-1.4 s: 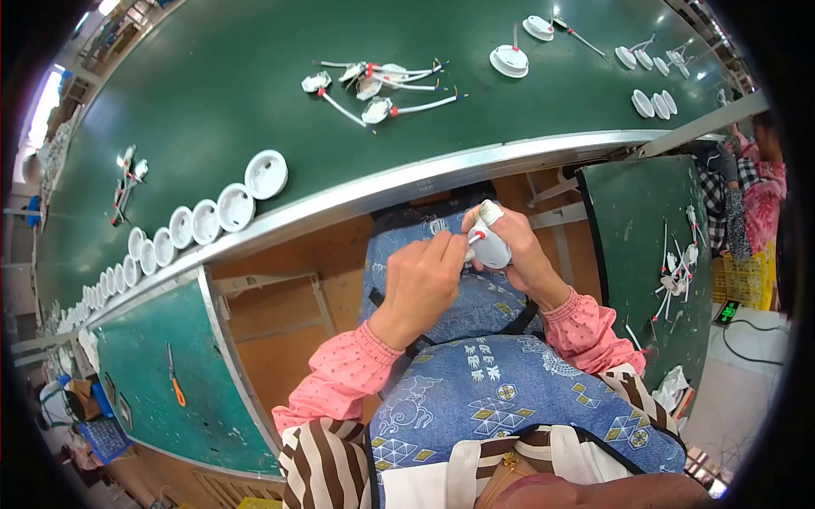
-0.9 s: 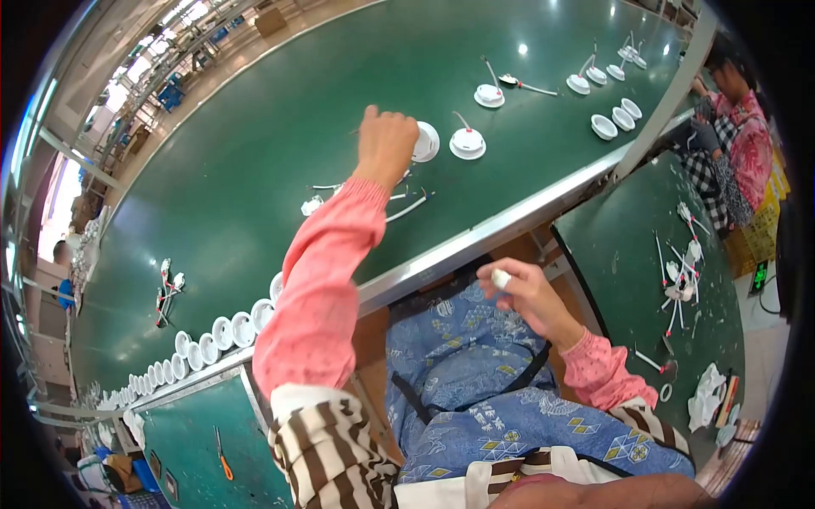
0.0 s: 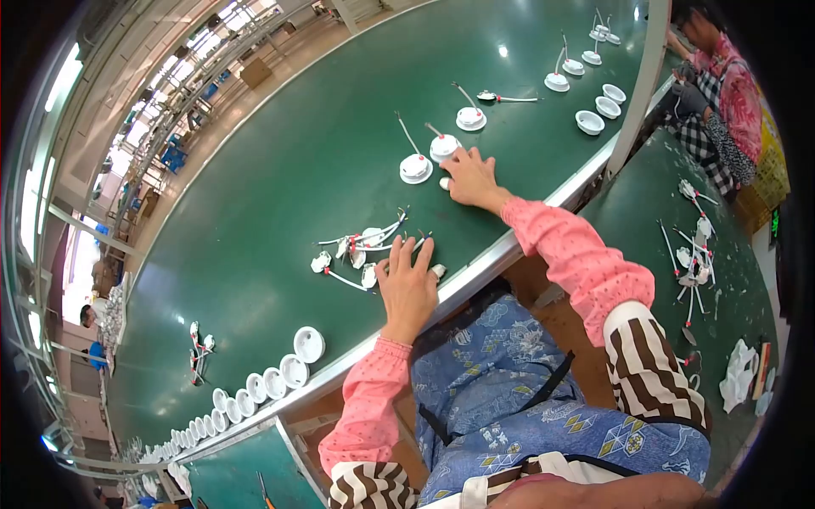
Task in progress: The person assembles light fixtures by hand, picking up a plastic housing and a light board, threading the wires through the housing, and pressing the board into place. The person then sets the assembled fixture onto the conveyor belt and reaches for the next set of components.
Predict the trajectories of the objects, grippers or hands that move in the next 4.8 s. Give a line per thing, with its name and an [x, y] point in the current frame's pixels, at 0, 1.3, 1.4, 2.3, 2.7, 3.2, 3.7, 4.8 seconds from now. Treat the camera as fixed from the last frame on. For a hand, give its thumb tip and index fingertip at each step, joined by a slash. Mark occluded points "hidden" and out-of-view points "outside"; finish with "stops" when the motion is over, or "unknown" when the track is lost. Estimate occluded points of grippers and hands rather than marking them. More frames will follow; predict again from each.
light board with white wire: [321, 262] [339, 243] [345, 241] [425, 264] [443, 315] [488, 339] [483, 348] [541, 335]
left hand: [432, 271]/[428, 241] [370, 259]/[352, 252] [368, 256]/[348, 248] [412, 290]/[412, 280] [438, 328]/[454, 325] [476, 359]/[488, 360] [471, 359]/[476, 349] [476, 378]/[480, 366]
right hand: [453, 184]/[445, 170] [452, 238]/[446, 236] [459, 250]/[452, 248] [445, 269]/[430, 256] [442, 313]/[438, 306] [485, 336]/[481, 333] [484, 348]/[477, 349] [545, 333]/[538, 336]

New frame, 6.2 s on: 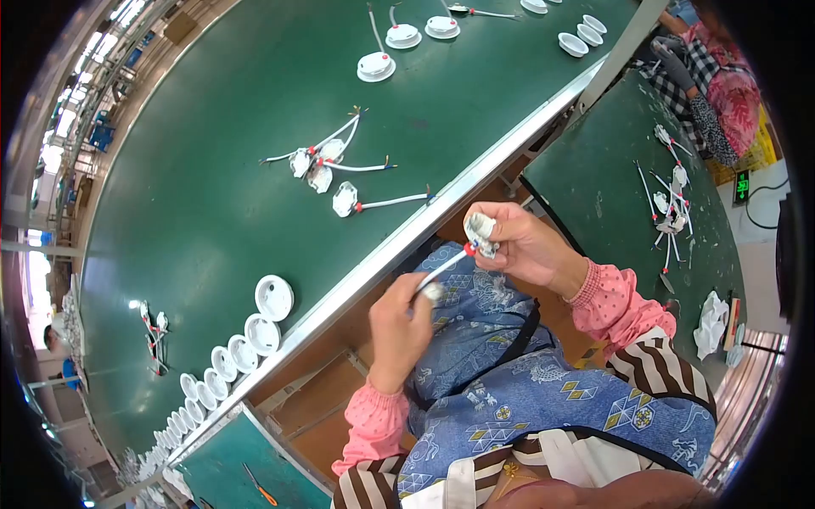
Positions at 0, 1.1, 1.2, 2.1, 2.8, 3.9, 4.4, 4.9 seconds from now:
light board with white wire: [480, 234] [477, 262] [475, 265] [491, 215] [484, 193] [446, 161] [428, 202] [414, 224]
white round plastic housing: [274, 296] [274, 296] [274, 296] [274, 296] [344, 238] [358, 226] [368, 224] [371, 224]
left hand: [425, 287]/[428, 280] [467, 273]/[468, 281] [462, 275]/[462, 285] [385, 333]/[396, 313] [356, 258]/[310, 239] [370, 248]/[324, 208] [372, 256]/[328, 206] [379, 255]/[341, 207]
right hand: [479, 222]/[471, 231] [479, 257]/[477, 262] [476, 259]/[475, 263] [496, 225]/[477, 206] [486, 186]/[477, 187] [448, 146]/[441, 156] [423, 183]/[424, 189] [406, 214]/[411, 216]

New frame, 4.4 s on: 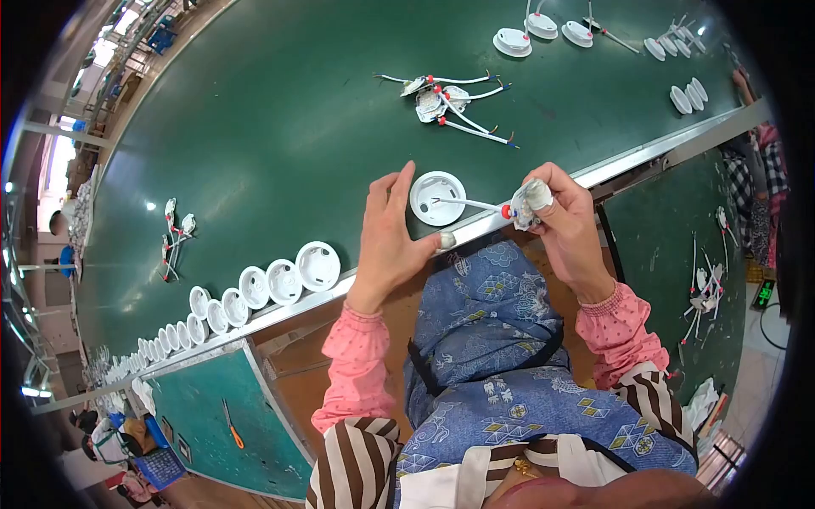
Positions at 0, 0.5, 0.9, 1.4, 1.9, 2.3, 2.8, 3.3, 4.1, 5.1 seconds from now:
light board with white wire: [527, 206] [504, 222] [496, 231] [490, 256] [490, 270] [504, 288] [511, 289] [494, 321] hidden hidden
white round plastic housing: [437, 199] [441, 199] [476, 237] [488, 258] [489, 272] [505, 289] [504, 290] [483, 323] hidden [467, 295]
left hand: [438, 234]/[409, 169] [448, 237]/[425, 175] [477, 275]/[461, 199] [489, 290]/[476, 221] [492, 288]/[478, 232] [487, 322]/[471, 242] [470, 316]/[479, 307] [456, 340]/[464, 335] [417, 328]/[420, 325] [461, 310]/[463, 303]
right hand: [531, 187]/[526, 192] [502, 210]/[503, 213] [503, 230]/[505, 225] [497, 250]/[504, 246] [503, 267]/[503, 263] [518, 286]/[519, 281] [526, 292]/[522, 269] [480, 350]/[460, 315] [409, 304]/[401, 294] [448, 273]/[444, 288]

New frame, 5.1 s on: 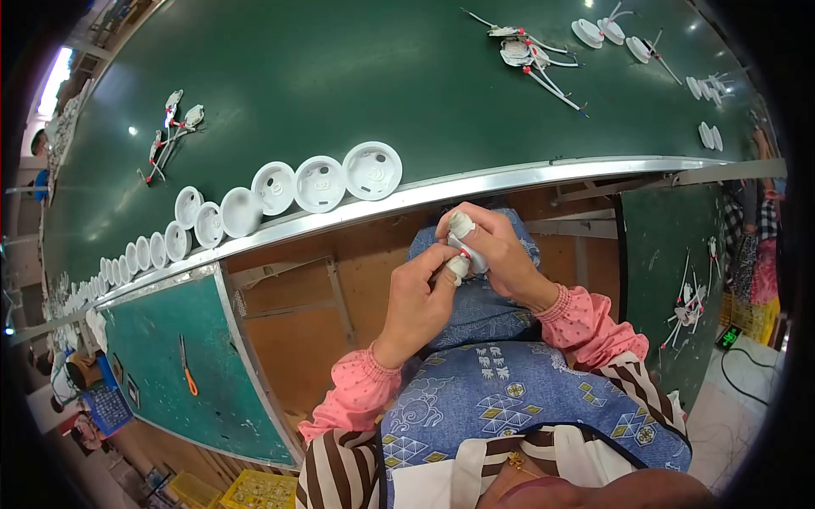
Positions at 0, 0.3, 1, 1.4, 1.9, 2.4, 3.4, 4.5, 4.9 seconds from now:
light board with white wire: hidden hidden [466, 266] [461, 264] [455, 259] [460, 269] [460, 272] [448, 270] [452, 272]
white round plastic housing: [469, 252] [464, 255] [462, 262] [458, 255] [455, 255] [461, 266] [461, 263] [450, 267] [452, 269]
left hand: [458, 268]/[462, 260] [453, 267]/[459, 263] [435, 283]/[433, 245] [459, 293]/[449, 242] [454, 268]/[451, 240] [452, 276]/[455, 251] [451, 276]/[444, 242] [430, 267]/[440, 237] [433, 272]/[442, 242]
right hand: [455, 222]/[444, 239] [450, 231]/[448, 240] [463, 295]/[441, 232] [486, 269]/[479, 245] [477, 258]/[481, 248] [477, 263]/[466, 242] [472, 266]/[473, 253] [463, 266]/[466, 258] [465, 267]/[467, 258]

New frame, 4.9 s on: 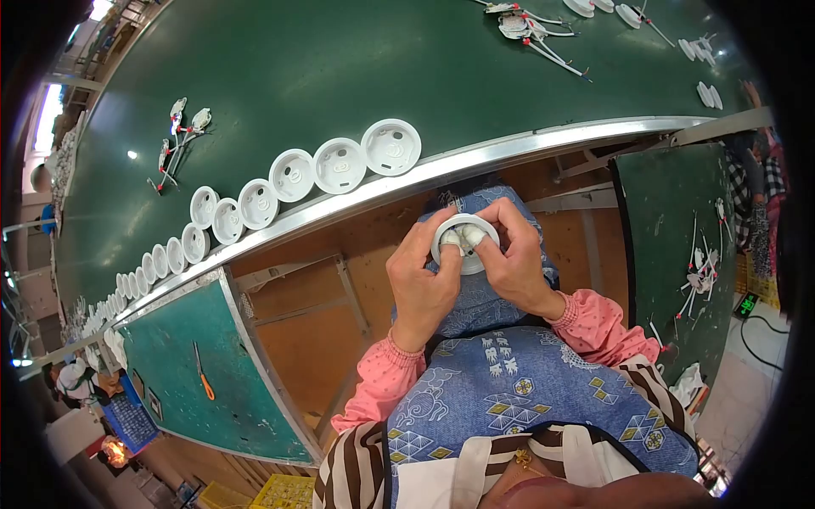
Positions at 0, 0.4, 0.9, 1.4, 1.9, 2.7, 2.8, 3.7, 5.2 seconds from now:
light board with white wire: [463, 241] [477, 229] hidden hidden hidden hidden hidden hidden hidden
white round plastic housing: [465, 243] [480, 230] [492, 226] [480, 246] [476, 238] [336, 17] [345, 11] stops
light board with white wire: [513, 25] [513, 25] [513, 25] [513, 25] [513, 25] [529, 17] [534, 16] [536, 161] [548, 255]
left hand: [445, 241]/[451, 211] [446, 244]/[448, 205] [467, 253]/[473, 237] [447, 250]/[461, 239] [446, 238]/[458, 225] [323, 17]/outside [354, 38]/[362, 14] [500, 190]/[505, 178] [425, 311]/[446, 293]
right hand: [476, 235]/[477, 226] [483, 220]/[480, 212] [481, 227]/[470, 197] [472, 220]/[463, 226] [475, 202]/[456, 225] [538, 8]/outside outside [579, 141]/[537, 122] [541, 237]/[530, 237]

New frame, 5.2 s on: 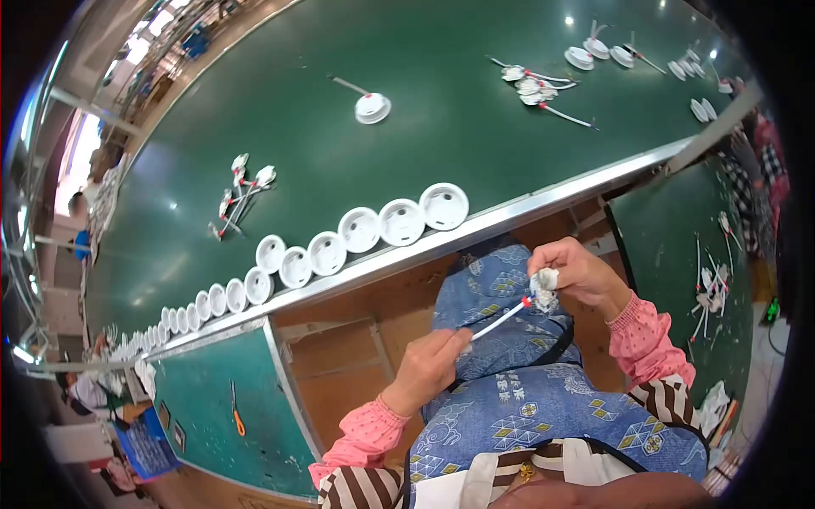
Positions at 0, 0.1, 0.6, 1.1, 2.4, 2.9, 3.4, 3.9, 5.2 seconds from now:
light board with white wire: [544, 291] [550, 276] [582, 258] [637, 241] [567, 240] [539, 212] [501, 233] [495, 249] [471, 262]
white round plastic housing: [443, 206] [443, 206] [528, 173] [647, 132] stops
white round plastic housing: [401, 221] [401, 221] [491, 180] [622, 135] stops
white round plastic housing: [326, 253] [326, 253] [326, 253] hidden [366, 228] [418, 199] [424, 207] [430, 219] [469, 260]
left hand: [450, 349]/[466, 333] [434, 332]/[447, 308] [482, 204]/[479, 159] [459, 177]/[457, 123] [373, 244]/[343, 204] [412, 226]/[397, 172] [421, 240]/[417, 181] [420, 252]/[426, 192] [467, 280]/[471, 215]
right hand: [539, 279]/[531, 281] [548, 267]/[540, 267] [584, 249]/[572, 254] [638, 245]/[628, 244] [576, 233]/[560, 232] [547, 201]/[539, 203] [509, 227]/[502, 225] [512, 242]/[498, 238] [487, 261]/[480, 251]

